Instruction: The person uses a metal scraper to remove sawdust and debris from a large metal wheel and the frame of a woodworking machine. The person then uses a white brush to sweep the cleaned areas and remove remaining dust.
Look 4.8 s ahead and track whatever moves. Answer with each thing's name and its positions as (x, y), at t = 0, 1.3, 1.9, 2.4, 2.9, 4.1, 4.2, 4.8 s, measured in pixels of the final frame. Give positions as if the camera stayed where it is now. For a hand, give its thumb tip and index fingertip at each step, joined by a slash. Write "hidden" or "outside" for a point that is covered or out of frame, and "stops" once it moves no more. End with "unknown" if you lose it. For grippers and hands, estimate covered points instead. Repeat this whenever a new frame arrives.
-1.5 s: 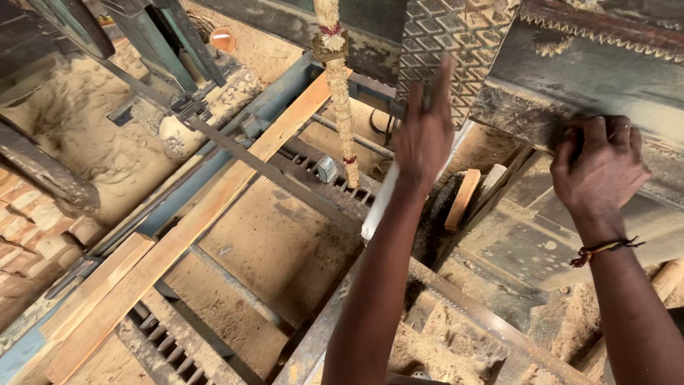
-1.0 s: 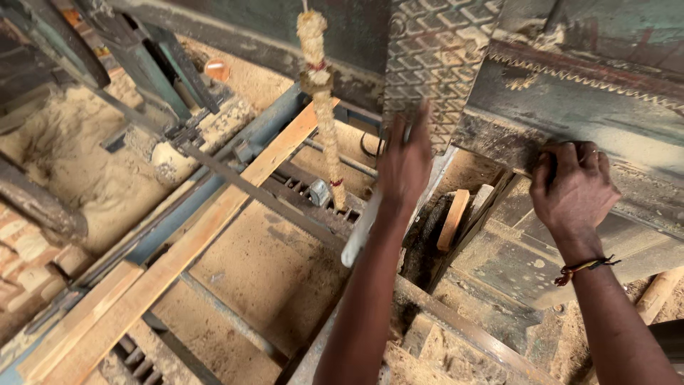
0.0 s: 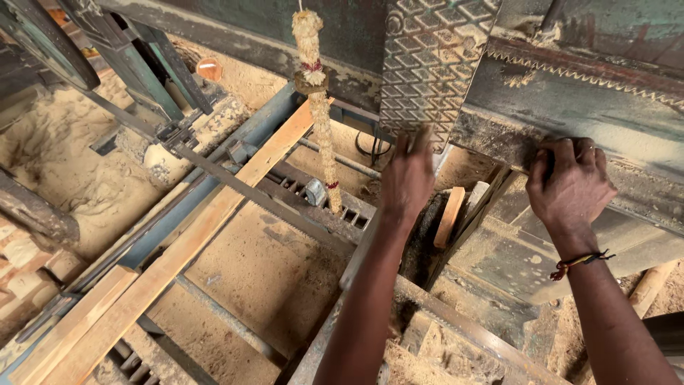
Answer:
flat metal scraper blade: (360, 251) (507, 240) (542, 243) (601, 267) (599, 266) (614, 263) stops
left hand: (425, 144)/(425, 120) (500, 181)/(508, 171) (463, 154)/(472, 112) (444, 158)/(457, 118) stops
right hand: (548, 158)/(550, 156) (538, 238)/(531, 215) (537, 246)/(529, 222) (585, 252)/(582, 237) (576, 243)/(579, 231) (575, 228)/(571, 221) (571, 224)/(570, 221) (570, 221)/(566, 221)

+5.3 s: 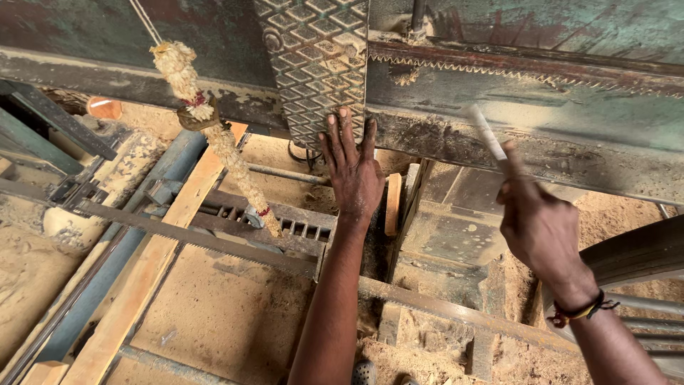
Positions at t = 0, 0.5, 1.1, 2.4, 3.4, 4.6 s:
flat metal scraper blade: (522, 198) (511, 202) (510, 202) (490, 116) (506, 165) (612, 160)
left hand: (369, 157)/(370, 116) (372, 155)/(372, 116) (366, 160)/(363, 119) (366, 164)/(363, 122) (351, 166)/(333, 121) (457, 158)/(448, 122)
right hand: (512, 194)/(497, 160) (503, 201)/(497, 162) (496, 201)/(493, 165) (462, 112)/(450, 106) (467, 152)/(457, 150) (572, 146)/(565, 144)

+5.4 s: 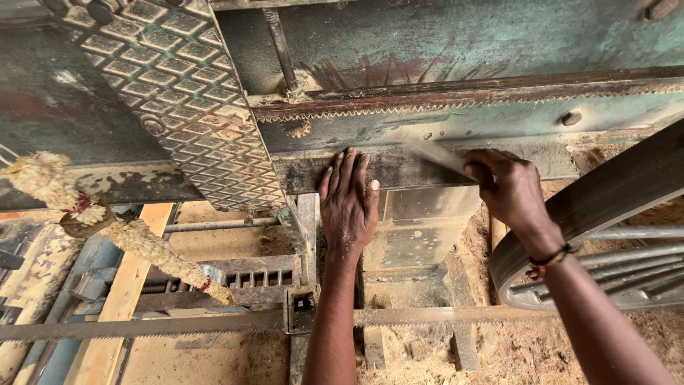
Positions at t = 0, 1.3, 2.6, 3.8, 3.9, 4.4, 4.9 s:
flat metal scraper blade: (492, 180) (484, 191) outside outside outside outside outside
left hand: (372, 182)/(362, 154) (479, 234)/(469, 203) outside outside outside outside outside
right hand: (473, 164)/(464, 162) (504, 185)/(502, 182) outside outside outside outside outside

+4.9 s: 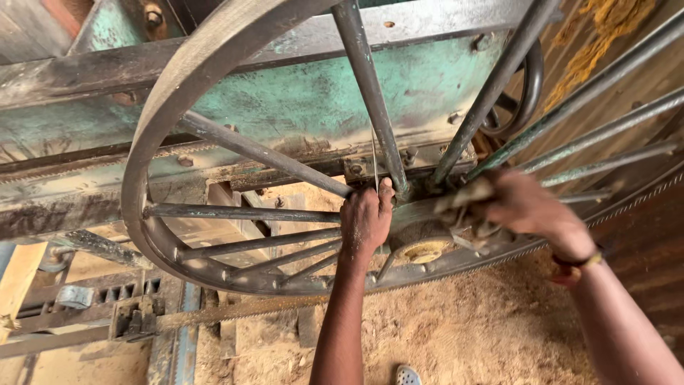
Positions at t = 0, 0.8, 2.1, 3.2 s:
flat metal scraper blade: (376, 184) (375, 178) (370, 163) (361, 159)
dirty crumpled rag: (470, 205) (439, 104) (432, 134) (426, 140)
left hand: (390, 182)/(387, 205) (383, 177)/(377, 206) (373, 172)/(369, 205) (364, 168)/(363, 194)
right hand: (469, 209)/(459, 208) (455, 129)/(445, 110) (420, 132)/(422, 124) (440, 130)/(457, 126)

